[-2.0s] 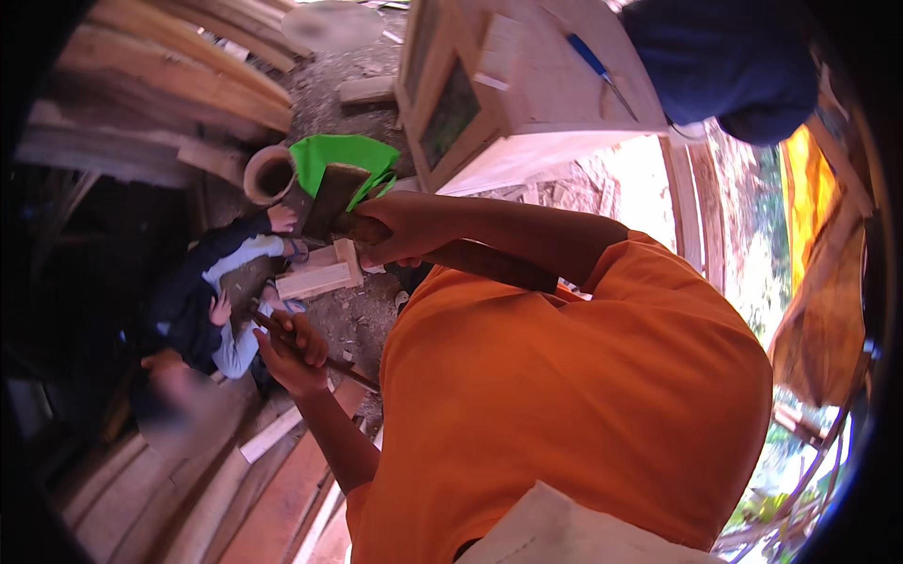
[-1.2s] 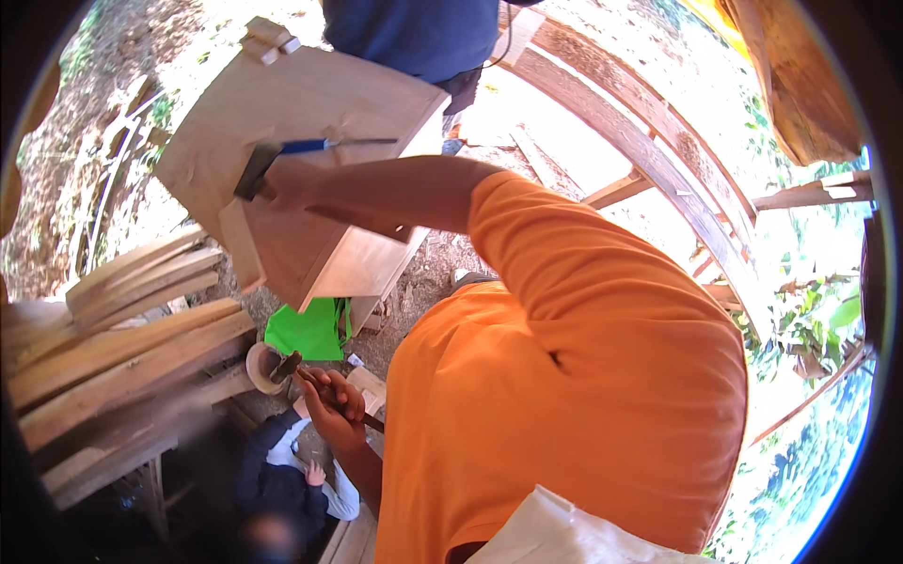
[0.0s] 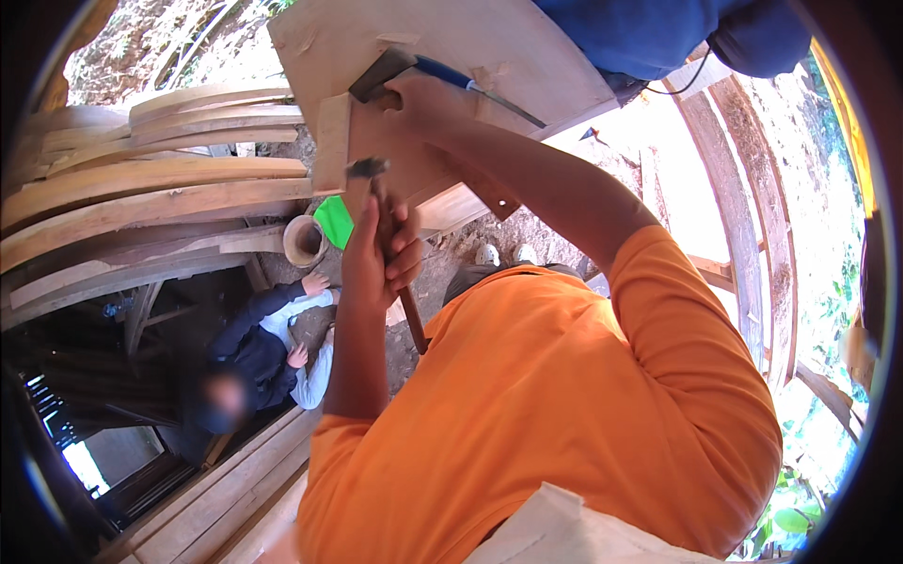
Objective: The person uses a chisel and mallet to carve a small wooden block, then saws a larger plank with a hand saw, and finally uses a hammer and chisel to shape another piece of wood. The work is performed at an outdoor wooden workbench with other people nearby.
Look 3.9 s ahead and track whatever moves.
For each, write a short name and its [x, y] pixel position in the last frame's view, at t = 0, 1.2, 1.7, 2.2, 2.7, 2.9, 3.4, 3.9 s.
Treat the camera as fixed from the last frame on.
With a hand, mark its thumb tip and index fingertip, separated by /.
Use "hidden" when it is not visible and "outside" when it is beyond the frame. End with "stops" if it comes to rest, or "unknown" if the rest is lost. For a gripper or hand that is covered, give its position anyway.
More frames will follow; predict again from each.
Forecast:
hatchet with wooden handle: [423, 124] [462, 88] [462, 88] hidden hidden hidden hidden hidden
small ball-peen hammer: [388, 237] [720, 172] [718, 151] [722, 127] [727, 113] [734, 127] [742, 178] [770, 193]
hand saw with red handle: hidden hidden hidden hidden [746, 53] [766, 79] [796, 231] [775, 279]
left hand: [368, 196]/[401, 211] [708, 177]/[697, 182] [720, 161]/[703, 161] [725, 133]/[711, 135] [732, 93]/[721, 93] [737, 106]/[727, 106] [739, 180]/[737, 173] [769, 198]/[772, 194]
right hand: [385, 116]/[390, 89] [742, 165]/[742, 140] [785, 116]/[763, 107] [769, 59]/[751, 54] [751, 59]/[739, 55] [777, 79]/[768, 74] [801, 248]/[796, 241] [768, 298]/[761, 290]

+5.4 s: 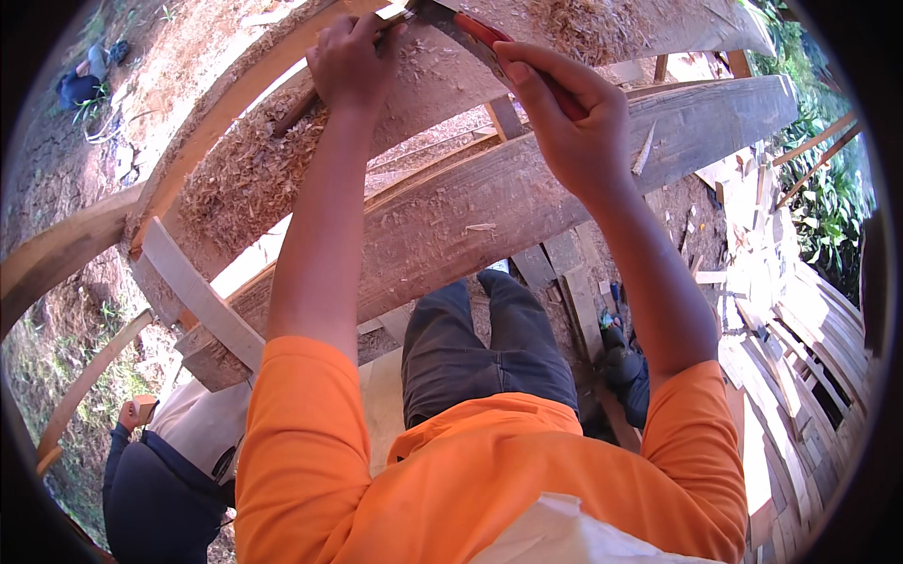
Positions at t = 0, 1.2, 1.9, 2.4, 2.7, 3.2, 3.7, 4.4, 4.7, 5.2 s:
small ball-peen hammer: [346, 68] [341, 80] [350, 84] [350, 83] [361, 74] [358, 83] [348, 85] [352, 83] stops
hand saw with red handle: [480, 39] [515, 122] [502, 106] [528, 137] [534, 124] [515, 124] [505, 111] [511, 114] [534, 129] [544, 138]
left hand: [400, 26]/[384, 25] [411, 42]/[389, 39] [414, 39]/[392, 33] [413, 37]/[393, 34] [418, 44]/[397, 35] [409, 45]/[399, 41] [408, 39]/[395, 35] [415, 43]/[394, 39] stops
right hand: [515, 73]/[499, 51] [549, 184]/[551, 151] [541, 162]/[540, 129] [576, 217]/[573, 185] [583, 207]/[579, 177] [555, 193]/[551, 166] [540, 178]/[534, 149] [558, 189]/[549, 163] [588, 213]/[581, 181] [602, 224]/[595, 195]

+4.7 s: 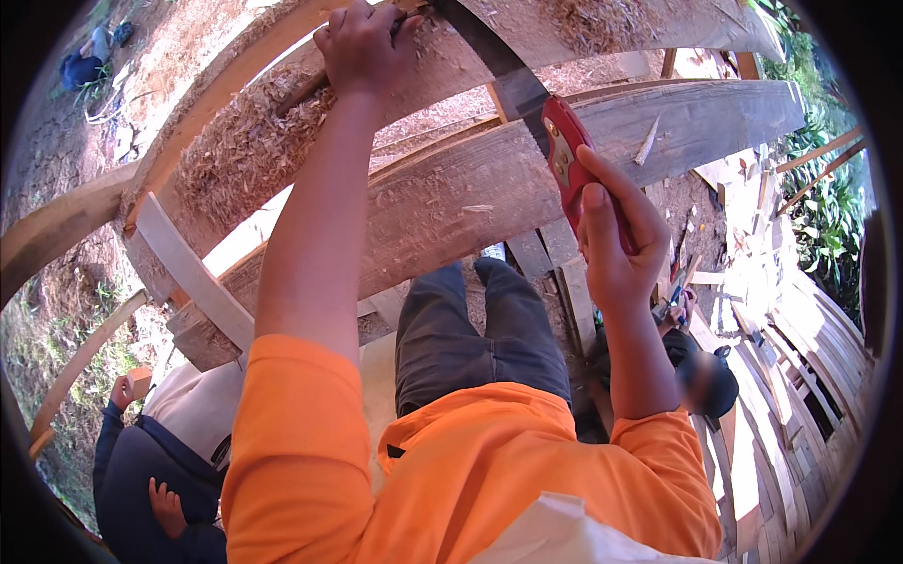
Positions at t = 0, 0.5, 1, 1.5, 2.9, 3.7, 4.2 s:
small ball-peen hammer: [356, 56] [358, 58] [358, 57] [359, 55] [267, 550] outside outside
hand saw with red handle: [533, 106] [544, 115] [540, 111] [521, 106] [327, 127] [240, 223] [197, 311]
left hand: [416, 20]/[395, 18] [420, 23]/[401, 19] [417, 19]/[398, 15] [414, 20]/[394, 19] [223, 552]/[286, 548] outside outside
right hand: [588, 194]/[581, 161] [602, 205]/[595, 175] [591, 184]/[586, 155] [579, 187]/[570, 161] [459, 115]/[412, 113] [278, 182]/[300, 187] [218, 324]/[216, 300]

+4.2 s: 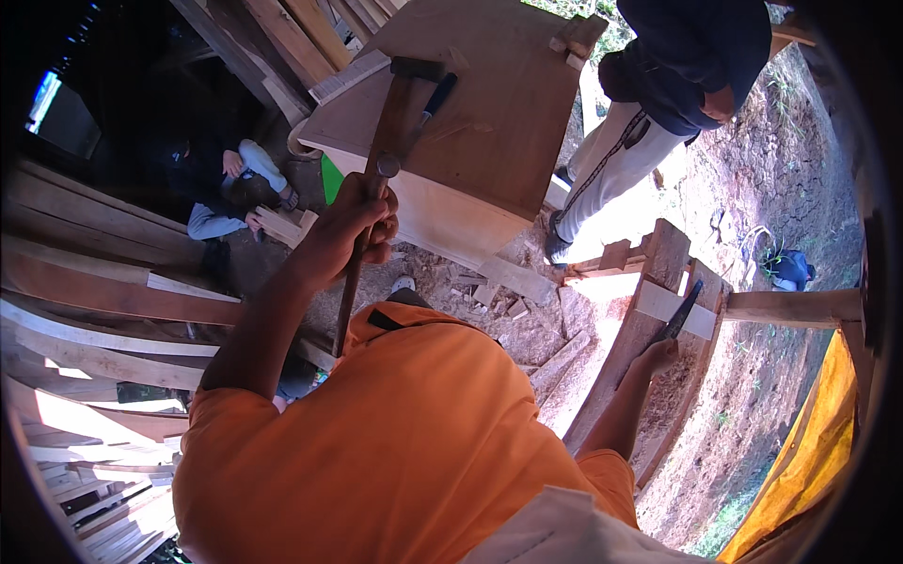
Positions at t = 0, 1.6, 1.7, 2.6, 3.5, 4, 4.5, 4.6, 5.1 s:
hatchet with wooden handle: [395, 106] [370, 28] [386, 23] [387, 128] [462, 87] [452, 97] [433, 96] [421, 93] [366, 114]
small ball-peen hammer: [365, 228] [297, 137] [297, 138] [333, 124] [320, 114] [312, 92] [298, 114] [303, 118] [306, 108]
hand saw with red handle: [679, 319] hidden hidden [474, 162] stops
left hand: [382, 193]/[384, 200] [303, 144]/[290, 153] [303, 145]/[290, 153] [346, 124]/[337, 133] [347, 107]/[332, 114] [319, 94]/[316, 87] [307, 116]/[309, 120] [312, 123]/[306, 126] [311, 111]/[300, 119]
right hand: [672, 337]/[671, 337] [344, 74]/[373, 35] [362, 54]/[398, 20] [400, 142]/[407, 122] [409, 115]/[425, 98] [423, 111]/[456, 88] [407, 109]/[441, 84] [389, 121]/[418, 87] [378, 115]/[401, 87]

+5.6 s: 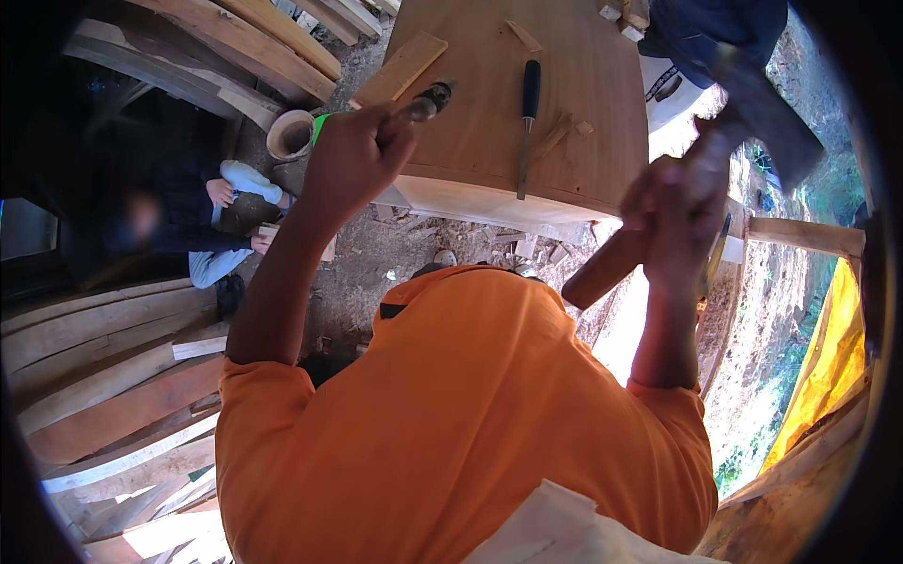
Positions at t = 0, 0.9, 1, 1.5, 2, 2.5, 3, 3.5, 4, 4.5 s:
hatchet with wooden handle: [698, 176] [674, 175] [666, 176] [772, 232] [726, 208] [581, 178] [733, 207] [567, 167] [632, 153] [623, 174]
small ball-peen hammer: [395, 124] [400, 80] [403, 81] [397, 101] [406, 115] [438, 113] [412, 107] [447, 102] [429, 63] [418, 163]
left hand: [409, 123]/[387, 138] [446, 66]/[427, 58] [448, 69]/[426, 61] [424, 102]/[408, 112] [441, 117]/[419, 127] [463, 108]/[436, 117] [448, 106]/[424, 116] [475, 92]/[459, 96] [478, 80]/[460, 90] [420, 157]/[458, 159]
right hand: [649, 175]/[667, 127] [644, 183]/[652, 133] [635, 185]/[648, 137] [736, 196]/[766, 159] [637, 190]/[650, 154] [604, 197]/[621, 153] [666, 190]/[688, 147] [586, 186]/[600, 152] [597, 180]/[626, 123] [594, 192]/[609, 144]

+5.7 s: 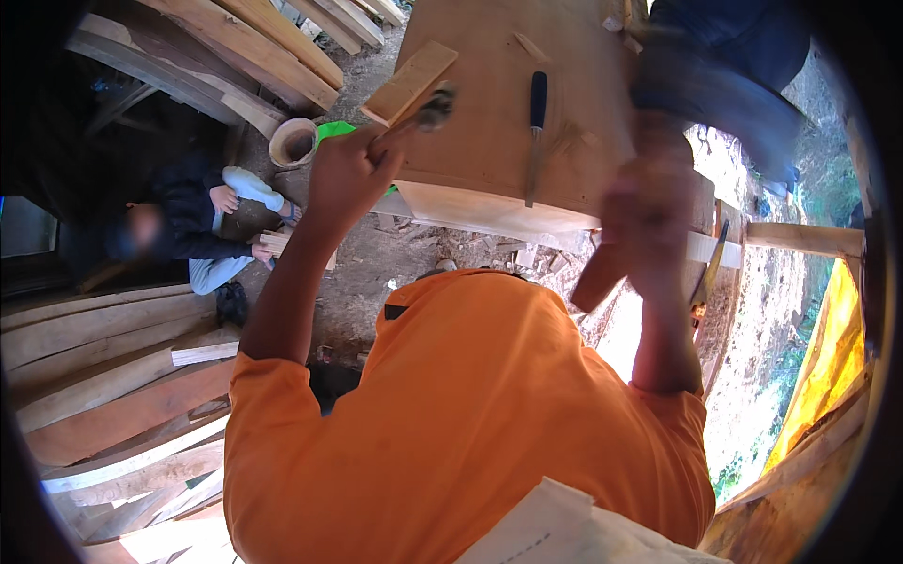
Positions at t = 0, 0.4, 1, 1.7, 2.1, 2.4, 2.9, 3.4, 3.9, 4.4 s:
hatchet with wooden handle: [660, 166] [562, 171] [703, 169] [737, 199] [749, 196] [623, 162] [755, 203] [583, 157] [661, 172] [673, 177]
small ball-peen hammer: [392, 137] [418, 122] [417, 119] [410, 93] [403, 101] [435, 108] [429, 98] [448, 89] [471, 95] [500, 143]
left hand: [390, 143]/[369, 160] [425, 123]/[401, 136] [419, 109]/[402, 116] [411, 90]/[395, 96] [406, 103]/[390, 111] [439, 95]/[419, 101] [447, 90]/[431, 98] [450, 78]/[440, 78] [492, 93]/[484, 79] [491, 166]/[450, 178]
right hand: [621, 181]/[633, 152] [559, 199]/[566, 158] [666, 169]/[684, 122] [711, 185]/[726, 164] [709, 186]/[698, 185] [609, 173]/[617, 152] [689, 175]/[701, 152] [591, 188]/[604, 142] [612, 191]/[641, 134] [673, 155]/[661, 118]

